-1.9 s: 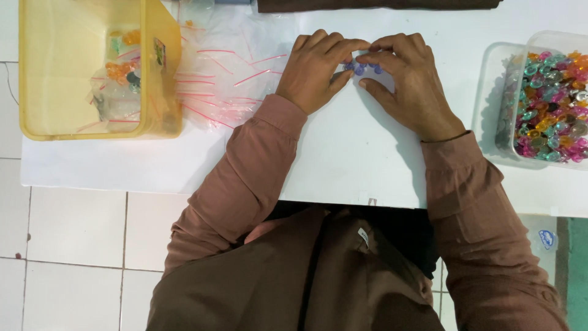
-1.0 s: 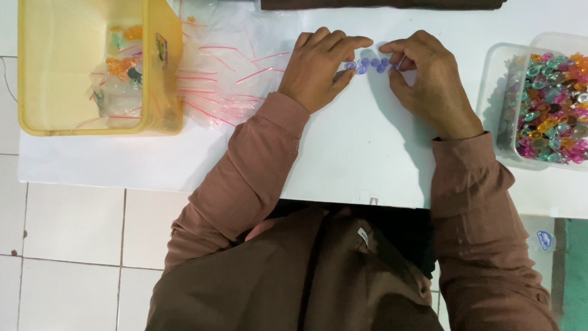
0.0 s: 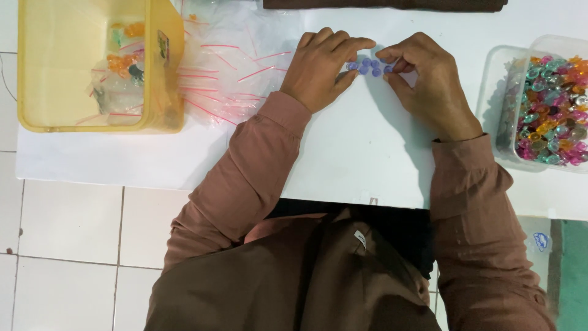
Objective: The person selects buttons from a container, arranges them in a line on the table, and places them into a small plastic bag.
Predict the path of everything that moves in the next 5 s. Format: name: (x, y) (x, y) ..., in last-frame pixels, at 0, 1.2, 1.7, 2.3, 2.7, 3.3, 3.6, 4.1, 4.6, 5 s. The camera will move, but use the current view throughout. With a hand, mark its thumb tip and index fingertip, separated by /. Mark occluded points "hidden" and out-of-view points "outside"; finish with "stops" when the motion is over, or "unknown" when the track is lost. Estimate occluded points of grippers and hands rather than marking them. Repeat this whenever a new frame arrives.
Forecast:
small clear zip bag with red seal: hidden hidden (269, 46) (274, 28) (342, 15) (346, 20) (345, 27) (347, 27) (340, 41) (332, 41)
left hand: (352, 69)/(371, 47) (347, 108)/(354, 76) (257, 40)/(260, 16) (273, 25)/outside (316, 23)/outside (354, 35)/(350, 5) (342, 24)/(346, 24) (347, 25)/(341, 28) (351, 45)/(332, 38) (336, 48)/(349, 17)
right hand: (385, 74)/(379, 56) (370, 86)/(368, 71) (275, 60)/(262, 32) (301, 19)/(296, 18) (364, 8)/(355, 9) (362, 18)/(354, 25) (360, 25)/(354, 44) (358, 24)/(367, 6) (342, 44)/(345, 39) (329, 54)/(333, 38)

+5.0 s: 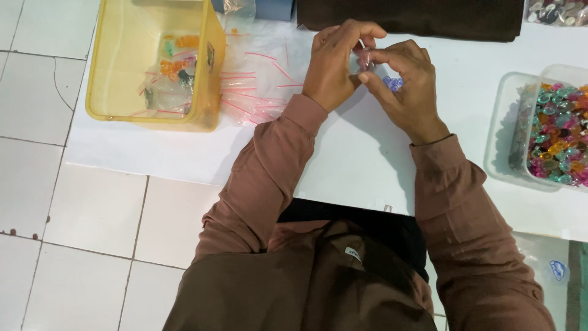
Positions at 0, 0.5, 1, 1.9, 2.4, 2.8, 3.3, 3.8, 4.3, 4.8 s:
small clear zip bag with red seal: (364, 61) (362, 45) (369, 44) (374, 49) (371, 48) (377, 53) (370, 38) (368, 36) (374, 49) (373, 68)
bunch of purple buttons: (392, 84) (392, 84) (392, 84) (392, 84) (382, 90) (413, 58) (369, 40) (363, 42) (371, 53) (367, 90)
left hand: (366, 67)/(380, 40) (379, 56)/(376, 29) (384, 58)/(380, 25) (389, 64)/(385, 29) (386, 65)/(384, 32) (389, 71)/(389, 37) (384, 55)/(379, 21) (380, 48)/(379, 16) (389, 54)/(393, 28) (375, 45)/(400, 40)
right hand: (361, 72)/(365, 58) (388, 53)/(378, 39) (396, 90)/(387, 73) (396, 77)/(391, 61) (396, 89)/(386, 81) (414, 58)/(409, 48) (395, 69)/(388, 59) (386, 89)/(372, 85) (399, 36)/(394, 27) (389, 55)/(393, 53)

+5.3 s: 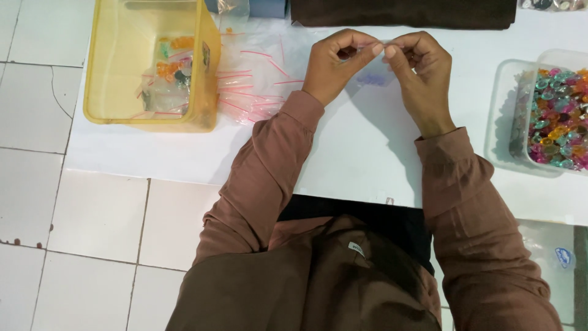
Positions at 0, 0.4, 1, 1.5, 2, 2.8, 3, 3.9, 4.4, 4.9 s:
small clear zip bag with red seal: (375, 64) (373, 65) (401, 47) (391, 45) (391, 46) (374, 57) (375, 62) (282, 87) (152, 32) (152, 32)
bunch of purple buttons: (371, 80) (370, 80) (391, 77) (382, 58) (384, 68) (366, 75) (364, 77) hidden hidden (172, 45)
left hand: (380, 47)/(377, 50) (379, 49)/(375, 56) (388, 72)/(391, 48) (394, 75)/(391, 36) (384, 55)/(387, 36) (370, 40)/(376, 37) (370, 55)/(375, 52) (241, 101)/(231, 91) (158, 77)/(167, 57) (163, 71)/(166, 44)
right hand: (387, 46)/(390, 50) (386, 46)/(391, 56) (421, 30)/(417, 37) (400, 41)/(395, 38) (393, 42)/(396, 44) (375, 57)/(378, 57) (372, 63)/(375, 58) (266, 85)/(269, 81) (194, 54)/(170, 51) (283, 125)/(258, 85)

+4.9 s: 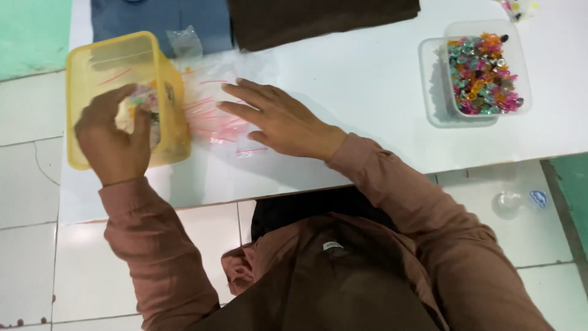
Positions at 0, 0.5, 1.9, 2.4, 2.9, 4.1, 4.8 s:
left hand: (138, 110)/(136, 88) (433, 109)/(447, 91) (451, 111)/(461, 101) (447, 44)/(462, 44) (431, 44)/(443, 59) (455, 66)/(460, 78) (477, 58)/(487, 47)
right hand: (253, 135)/(221, 105) (467, 89)/(461, 64) (491, 63)/(484, 51) (489, 55)/(482, 43) (482, 65)/(469, 52) (497, 64)/(470, 51) (487, 56)/(483, 46)

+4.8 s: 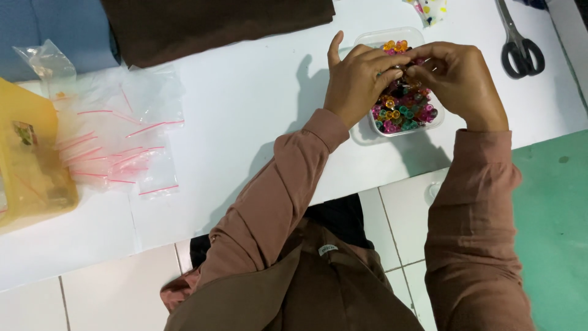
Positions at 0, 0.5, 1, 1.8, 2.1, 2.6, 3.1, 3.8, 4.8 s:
bunch of silver-backed clear buttons: (401, 67) (404, 63) (402, 59) (409, 84) (410, 79) (410, 64) (408, 62) (412, 66) (274, 75)
left hand: (399, 71)/(408, 60) (400, 63)/(411, 48) (401, 60)/(407, 45) (403, 92)/(413, 84) (404, 89)/(412, 78) (405, 69)/(412, 55) (402, 66)/(409, 55) (404, 67)/(411, 54) (267, 81)/(267, 70)
right hand: (407, 70)/(403, 60) (410, 68)/(407, 54) (405, 65)/(406, 54) (423, 96)/(412, 89) (425, 74)/(414, 69) (409, 72)/(409, 71) (420, 80)/(413, 86) (414, 65)/(412, 59) (273, 76)/(266, 70)

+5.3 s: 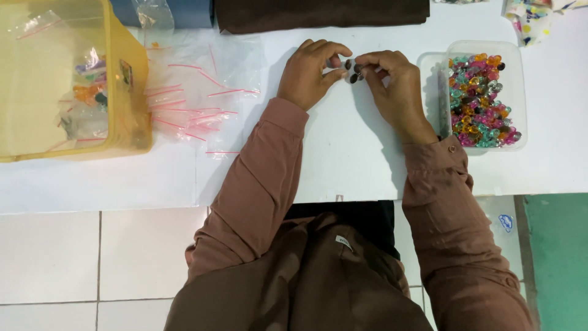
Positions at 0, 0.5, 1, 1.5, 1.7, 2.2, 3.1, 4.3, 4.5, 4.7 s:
left hand: (345, 74)/(349, 59) (350, 81)/(350, 74) (349, 65)/(348, 56) (468, 122)/(494, 88) (483, 121)/(481, 100) (476, 120)/(475, 107) (475, 122)/(472, 107) (466, 102)/(480, 80) (466, 99)/(475, 80) (466, 98)/(475, 83)
right hand: (365, 69)/(357, 59) (360, 70)/(354, 60) (368, 75)/(362, 59) (521, 80)/(510, 64) (499, 90)/(492, 74) (493, 89)/(485, 79) (490, 88)/(477, 85) (482, 86)/(482, 78) (475, 92)/(477, 78) (480, 90)/(482, 78)

